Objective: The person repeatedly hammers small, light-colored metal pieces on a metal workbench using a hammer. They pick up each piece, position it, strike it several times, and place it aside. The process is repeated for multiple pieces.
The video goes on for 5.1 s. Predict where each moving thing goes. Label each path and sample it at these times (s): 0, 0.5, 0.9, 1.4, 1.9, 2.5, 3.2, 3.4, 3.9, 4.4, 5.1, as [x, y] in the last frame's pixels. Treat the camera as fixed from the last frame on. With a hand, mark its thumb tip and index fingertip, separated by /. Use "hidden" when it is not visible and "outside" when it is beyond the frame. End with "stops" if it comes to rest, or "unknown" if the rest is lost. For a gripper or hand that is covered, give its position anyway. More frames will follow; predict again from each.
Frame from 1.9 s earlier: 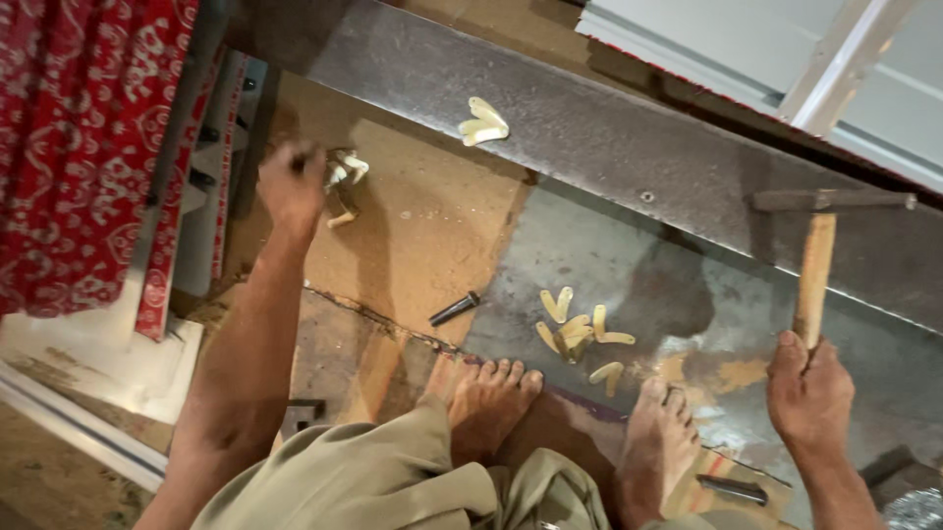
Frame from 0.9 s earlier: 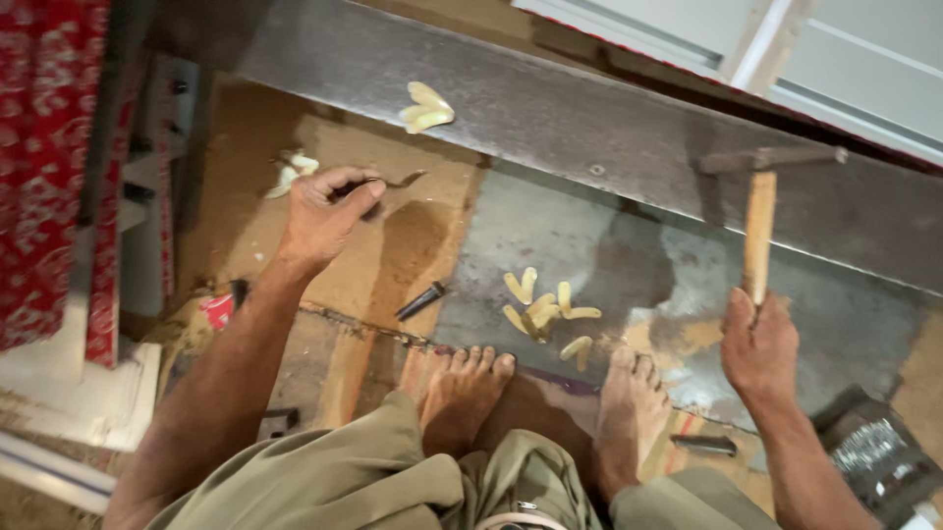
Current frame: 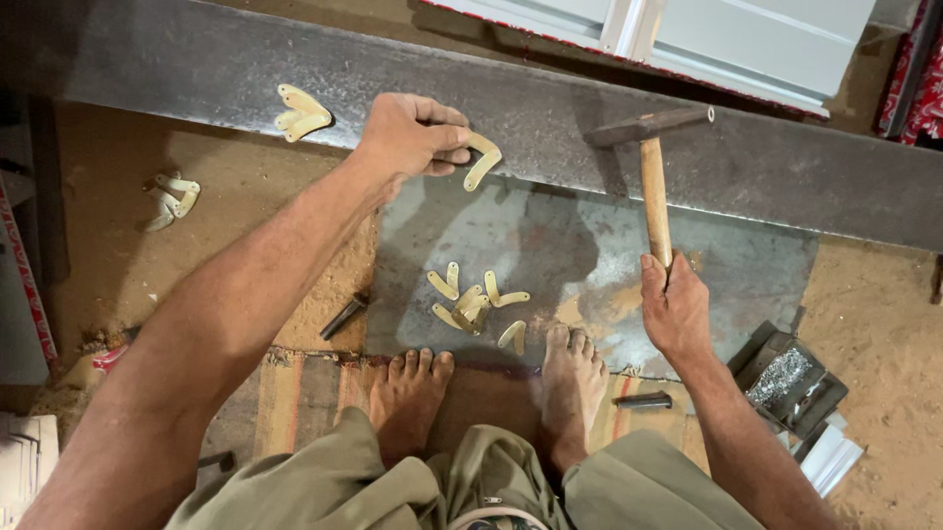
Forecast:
wooden-handled hammer: [654, 183] [646, 181] [552, 194] [600, 162] [663, 176] [661, 180] [660, 180] [659, 182] [660, 179] [645, 178] [587, 202]
L-shaped brass piece: [485, 156] [484, 158] [479, 165] [482, 155] [287, 105] stops
L-shaped brass piece: hidden hidden hidden hidden hidden [144, 221] [220, 158] [391, 124] [484, 161] stops
left hand: [460, 132]/[462, 127] [465, 133]/[463, 128] [464, 131]/[463, 130] [467, 127]/[469, 127] [251, 81]/[235, 68] [162, 226]/[144, 209] [202, 166]/[202, 159] [352, 139]/[348, 102] [457, 144]/[462, 141] [461, 145]/[461, 143] [466, 145]/[452, 126]
right hand: [646, 259]/[657, 278] [649, 260]/[665, 277] [598, 264]/[628, 274] [616, 251]/[634, 266] [656, 254]/[655, 289] [652, 255]/[653, 282] [652, 253]/[648, 284] [653, 252]/[650, 284] [657, 256]/[655, 280] [655, 263]/[670, 276] [605, 249]/[624, 258]

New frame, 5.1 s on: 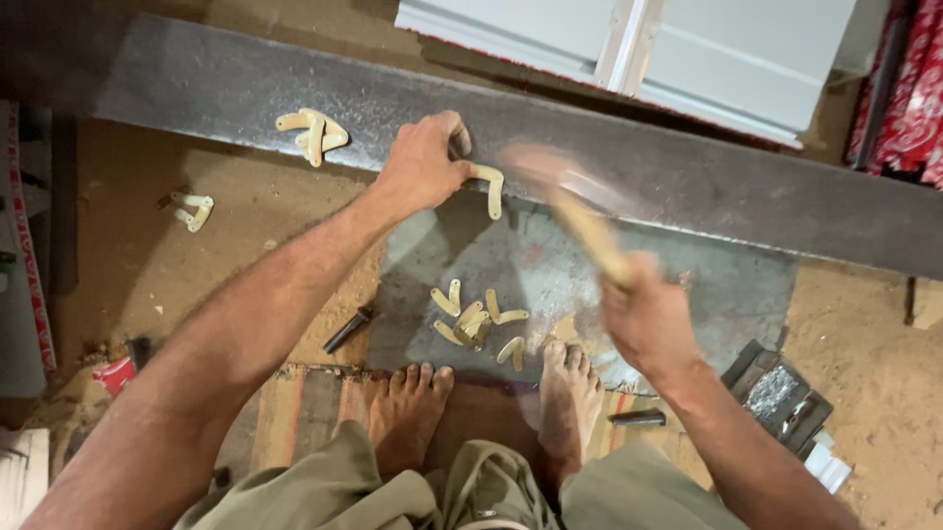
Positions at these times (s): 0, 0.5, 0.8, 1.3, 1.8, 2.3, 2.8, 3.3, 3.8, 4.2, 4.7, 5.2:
wooden-handled hammer: [584, 224] [671, 212] [665, 208] [664, 209] [664, 208] [661, 210] [663, 210] [615, 204] [705, 186] [652, 188] [657, 209] [657, 211]
L-shaped brass piece: [492, 183] [336, 104] [310, 128] stops
L-shaped brass piece: [199, 209] [196, 206] [195, 205] [192, 202] [257, 218] [483, 151] [485, 163] [487, 165] [488, 162] [437, 131] [288, 121] [288, 121]
left hand: [471, 169]/[459, 152] [300, 107]/[303, 99] [231, 103]/[217, 88] [197, 215]/[181, 184] [237, 218]/[238, 240] [448, 172]/[444, 140] [461, 171]/[464, 171] [464, 173]/[466, 175] [464, 170]/[466, 174] [409, 151]/[415, 153] [154, 145]/[139, 137] [185, 215]/[156, 203]
right hand: [601, 267]/[618, 277] [654, 275]/[651, 297] [651, 276]/[649, 301] [647, 277]/[648, 300] [649, 278]/[652, 296] [648, 276]/[649, 297] [651, 277]/[652, 292] [636, 281]/[657, 290] [647, 252]/[655, 252] [635, 269]/[637, 287] [644, 275]/[644, 305] [645, 278]/[643, 306]

